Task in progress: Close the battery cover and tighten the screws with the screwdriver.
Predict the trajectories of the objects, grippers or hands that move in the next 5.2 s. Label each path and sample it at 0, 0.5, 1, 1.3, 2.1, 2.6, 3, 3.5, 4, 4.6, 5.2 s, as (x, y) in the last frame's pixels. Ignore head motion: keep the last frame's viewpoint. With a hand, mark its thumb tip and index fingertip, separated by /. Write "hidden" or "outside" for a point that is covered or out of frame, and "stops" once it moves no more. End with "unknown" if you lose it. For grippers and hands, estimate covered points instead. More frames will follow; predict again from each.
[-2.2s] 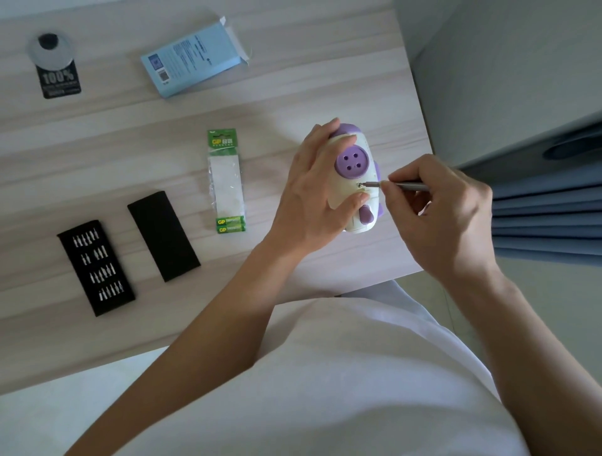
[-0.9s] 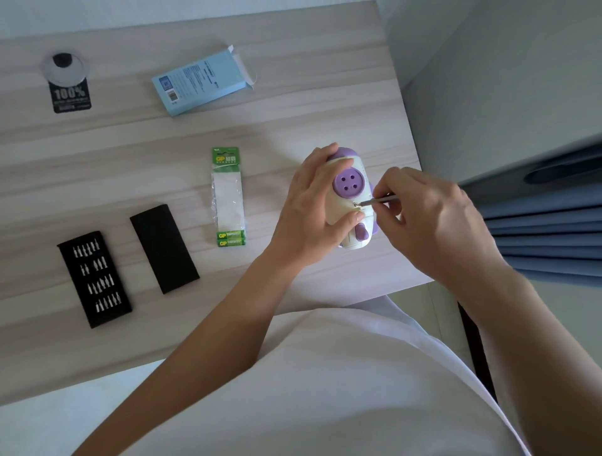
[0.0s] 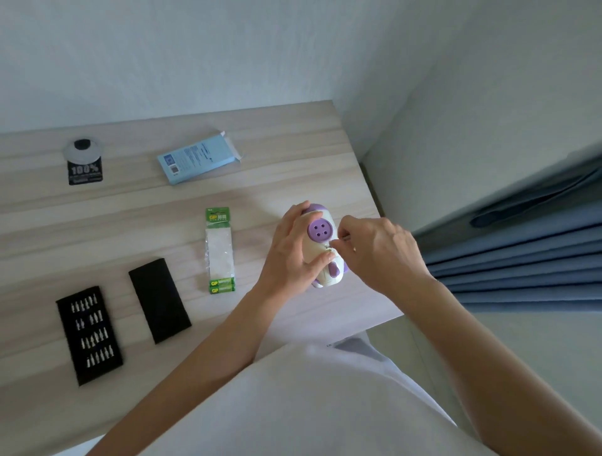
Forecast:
right hand: (338, 237)/(348, 240) (342, 237)/(352, 240) (341, 241)/(347, 238) (338, 233)/(361, 244) (346, 246)/(347, 239) (351, 238)/(354, 241) (348, 240)/(351, 239) (336, 239)/(350, 240) (338, 243)/(347, 240) (349, 241)/(353, 244) (341, 241)/(347, 240)

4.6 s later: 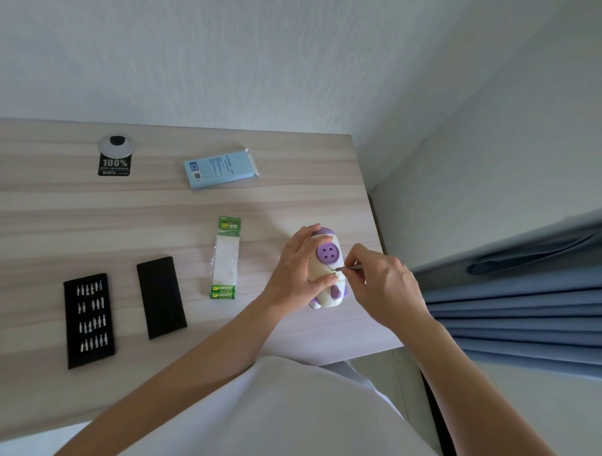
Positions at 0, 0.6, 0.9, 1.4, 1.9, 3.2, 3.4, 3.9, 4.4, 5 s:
right hand: (352, 268)/(356, 271) (345, 266)/(350, 267) (344, 261)/(360, 274) (342, 257)/(356, 266) (346, 267)/(351, 268) (343, 263)/(354, 266) (341, 253)/(364, 274) (346, 256)/(361, 269) (344, 261)/(357, 267) (345, 263)/(355, 265)

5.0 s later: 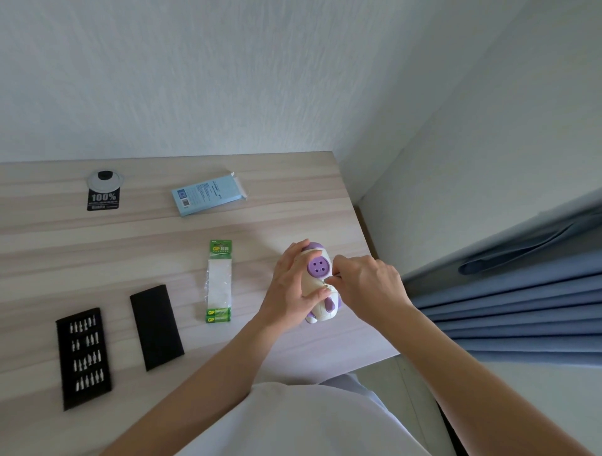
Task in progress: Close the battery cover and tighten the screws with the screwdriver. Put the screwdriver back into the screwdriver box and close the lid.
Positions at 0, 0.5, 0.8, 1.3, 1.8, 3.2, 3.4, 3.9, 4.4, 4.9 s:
silver screwdriver handle: (333, 276) (333, 276) (331, 279) (331, 280) (342, 280) (377, 247) (379, 251) (342, 268) (186, 315) outside
small screwdriver bit: hidden hidden hidden hidden (331, 281) (386, 235) (387, 241) (384, 229) (260, 258) (107, 312)
left hand: (327, 290)/(321, 256) (327, 290)/(322, 254) (326, 289)/(320, 254) (327, 290)/(321, 256) (329, 297)/(314, 256) (368, 251)/(368, 255) (370, 253)/(375, 256) (337, 271)/(346, 271) (198, 317)/(206, 310) (19, 356)/(33, 353)
right hand: (334, 275)/(344, 277) (338, 276)/(340, 273) (328, 266)/(349, 282) (331, 269)/(350, 284) (354, 272)/(360, 291) (391, 239)/(387, 237) (389, 240)/(387, 243) (389, 224)/(384, 229) (262, 263)/(263, 264) (110, 316)/(106, 312)

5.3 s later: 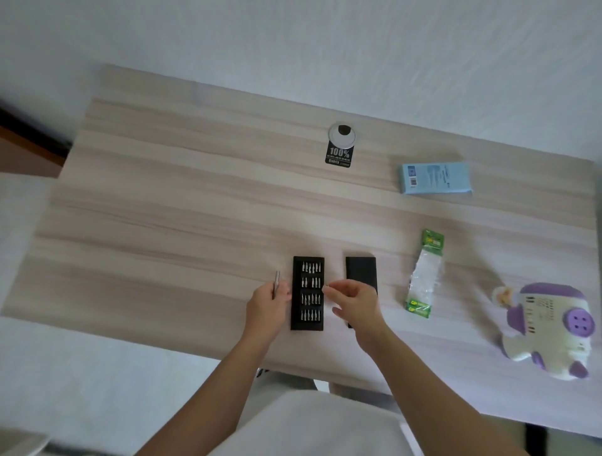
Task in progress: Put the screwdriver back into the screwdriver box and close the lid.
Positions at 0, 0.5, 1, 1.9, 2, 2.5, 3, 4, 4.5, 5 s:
silver screwdriver handle: (277, 285) (292, 288) (332, 267) (417, 286) (421, 288) (431, 287) (444, 293) (392, 283) (417, 270) (436, 261)
small screwdriver bit: (325, 288) (324, 288) (385, 276) (452, 295) (454, 296) hidden hidden hidden hidden hidden
black screwdriver bit tray: (308, 293) (307, 296) (353, 283) (432, 303) (437, 304) (448, 303) (458, 310) (450, 286) (446, 284) (441, 282)
left hand: (287, 282)/(292, 293) (299, 287)/(304, 300) (342, 273)/(353, 282) (442, 295)/(438, 304) (451, 298)/(442, 307) (448, 296)/(460, 306) (460, 302)/(475, 313) (397, 276)/(419, 276) (415, 275)/(426, 270) (432, 270)/(435, 267)
right hand: (324, 289)/(325, 290) (324, 291)/(324, 291) (385, 283)/(386, 281) (456, 291)/(459, 298) (458, 294)/(464, 301) (473, 301)/(482, 269) (490, 316)/(470, 289) (469, 297)/(472, 272) (464, 294)/(468, 272) (457, 289)/(465, 269)

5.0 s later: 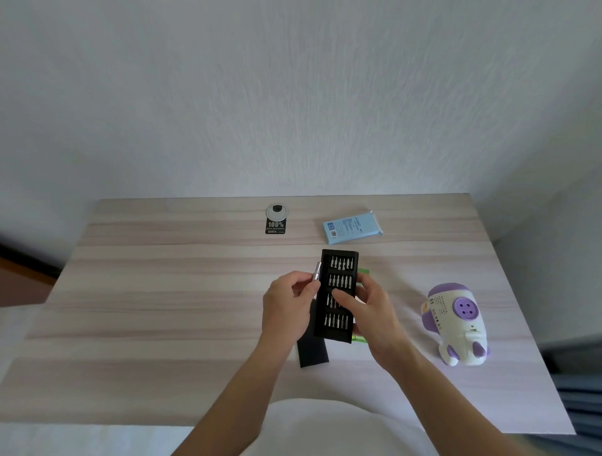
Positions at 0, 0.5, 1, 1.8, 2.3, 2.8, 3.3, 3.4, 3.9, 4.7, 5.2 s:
silver screwdriver handle: (316, 275) (319, 275) (321, 278) (284, 304) (239, 314) (227, 317) (228, 320) (230, 320) (262, 289) (297, 253) (293, 259)
black screwdriver bit tray: (337, 295) (335, 295) (334, 297) (299, 310) (251, 318) (239, 321) (238, 324) (241, 324) (274, 292) (312, 264) (308, 271)
black screwdriver box cover: (311, 344) (311, 344) (311, 344) (311, 344) (311, 344) (306, 328) (306, 328) (304, 329) (314, 300) (328, 309) (319, 322)
left hand: (314, 282)/(317, 281) (319, 281)/(317, 280) (324, 284)/(316, 277) (286, 299)/(298, 296) (240, 311)/(249, 310) (230, 316)/(237, 314) (230, 320)/(236, 318) (231, 320)/(237, 318) (265, 289)/(274, 281) (320, 279)/(323, 261) (311, 289)/(318, 274)
right hand: (336, 292)/(338, 277) (334, 291)/(337, 277) (334, 295)/(337, 277) (299, 308)/(297, 290) (296, 320)/(314, 318) (294, 336)/(323, 326) (294, 338)/(321, 325) (296, 339)/(320, 324) (321, 302)/(320, 289) (335, 309)/(344, 282) (327, 313)/(336, 298)

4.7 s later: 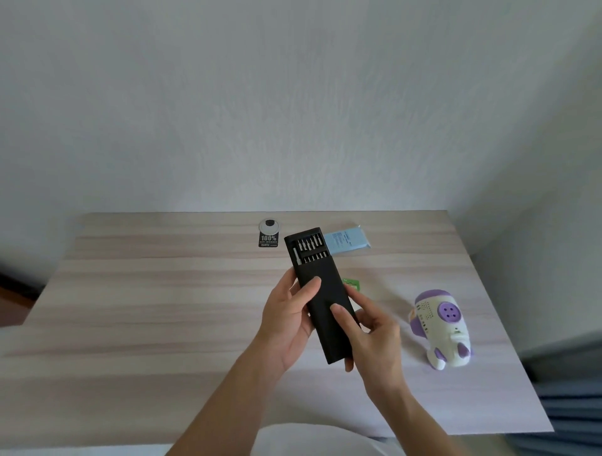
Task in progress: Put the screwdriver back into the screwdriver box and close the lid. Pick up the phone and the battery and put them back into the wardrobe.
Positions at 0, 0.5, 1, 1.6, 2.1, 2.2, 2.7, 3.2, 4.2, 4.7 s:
silver screwdriver handle: (298, 258) (294, 263) (298, 270) (301, 261) hidden hidden hidden hidden hidden hidden
black screwdriver bit tray: (311, 268) (308, 275) (314, 282) (313, 260) hidden hidden hidden hidden hidden hidden
black screwdriver box cover: (328, 308) (321, 320) (322, 329) (325, 311) (323, 296) (323, 297) (319, 302) (296, 313) (285, 313) (295, 297)
green and clear battery pack: (353, 291) (353, 291) (353, 291) (353, 291) (353, 291) (353, 291) (353, 291) (353, 291) (353, 304) (355, 277)
left hand: (319, 281)/(322, 265) (312, 291)/(317, 278) (314, 301)/(321, 289) (318, 286)/(317, 286) (319, 285)/(317, 281) (317, 283)/(317, 284) (316, 299)/(314, 293) (296, 307)/(295, 304) (284, 305)/(284, 301) (298, 289)/(297, 283)
right hand: (334, 309)/(342, 284) (327, 313)/(334, 299) (328, 305)/(326, 327) (330, 292)/(335, 324) (329, 290)/(329, 305) (328, 288)/(331, 308) (324, 300)/(325, 306) (355, 316)/(358, 320) (346, 322)/(345, 319) (341, 292)/(336, 290)

